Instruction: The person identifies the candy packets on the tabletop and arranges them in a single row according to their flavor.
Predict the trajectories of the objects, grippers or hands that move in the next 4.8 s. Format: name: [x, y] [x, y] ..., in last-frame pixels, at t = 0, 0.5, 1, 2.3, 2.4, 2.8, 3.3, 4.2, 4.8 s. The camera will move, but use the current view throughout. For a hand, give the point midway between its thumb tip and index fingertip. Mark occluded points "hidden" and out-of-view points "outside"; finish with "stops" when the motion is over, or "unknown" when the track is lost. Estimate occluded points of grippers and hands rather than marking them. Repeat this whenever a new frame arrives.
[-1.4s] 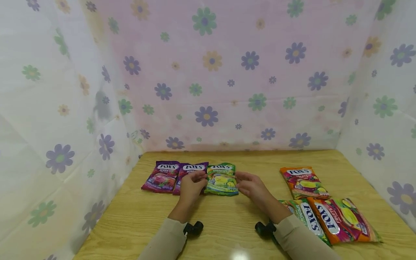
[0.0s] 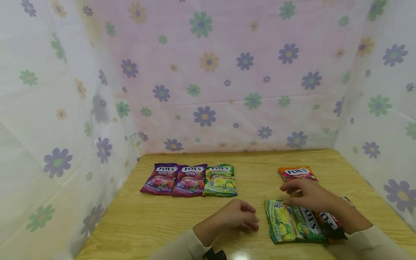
green Fox's candy packet: [294, 222] [294, 222] [287, 226] [264, 216] [264, 216] [265, 216] [266, 210] [259, 186] [253, 179]
left hand: [253, 214] [258, 207] [257, 206] [245, 212] [245, 214] [245, 218] [247, 211] [242, 186] [236, 178]
right hand: [277, 194] [278, 206] [265, 209] [280, 205] [279, 207] [275, 212] [274, 204] [265, 181] [260, 175]

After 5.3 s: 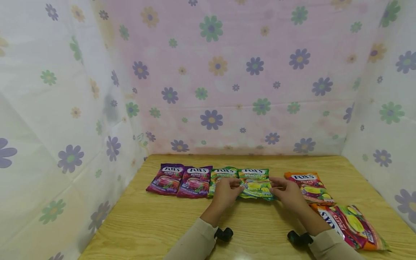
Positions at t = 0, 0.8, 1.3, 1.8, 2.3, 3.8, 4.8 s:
left hand: [239, 184] [239, 187] [238, 188] [238, 189] [238, 189] [255, 186] [282, 177]
right hand: [265, 183] [264, 187] [263, 188] [263, 188] [263, 188] [280, 174] unknown

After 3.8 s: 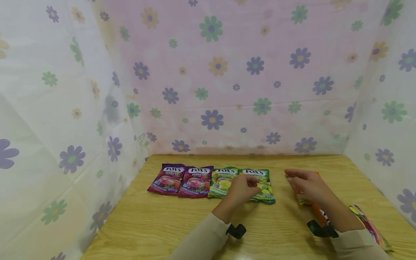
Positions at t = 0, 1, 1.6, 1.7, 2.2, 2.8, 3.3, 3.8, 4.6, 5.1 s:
orange Fox's Fruits candy packet: [307, 188] [307, 188] [310, 188] [310, 188] [310, 186] [304, 182] [296, 182] [290, 184] [287, 186] [287, 185]
left hand: [256, 186] [283, 177] [286, 180] [287, 179] [289, 178] [283, 173] [276, 173] [270, 174] [267, 176] [266, 177]

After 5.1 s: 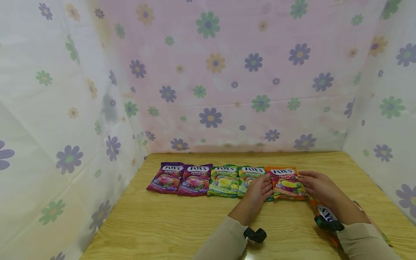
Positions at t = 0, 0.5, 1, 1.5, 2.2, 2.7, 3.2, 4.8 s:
orange Fox's Fruits candy packet: [335, 220] [335, 220] [335, 220] [335, 220] [349, 223] [349, 222] [346, 223] hidden
left hand: [265, 174] [266, 174] [272, 175] [301, 194] [321, 229] [310, 215] [305, 204] unknown
right hand: [294, 175] [294, 175] [301, 175] [324, 185] [331, 195] [339, 200] [353, 214] unknown

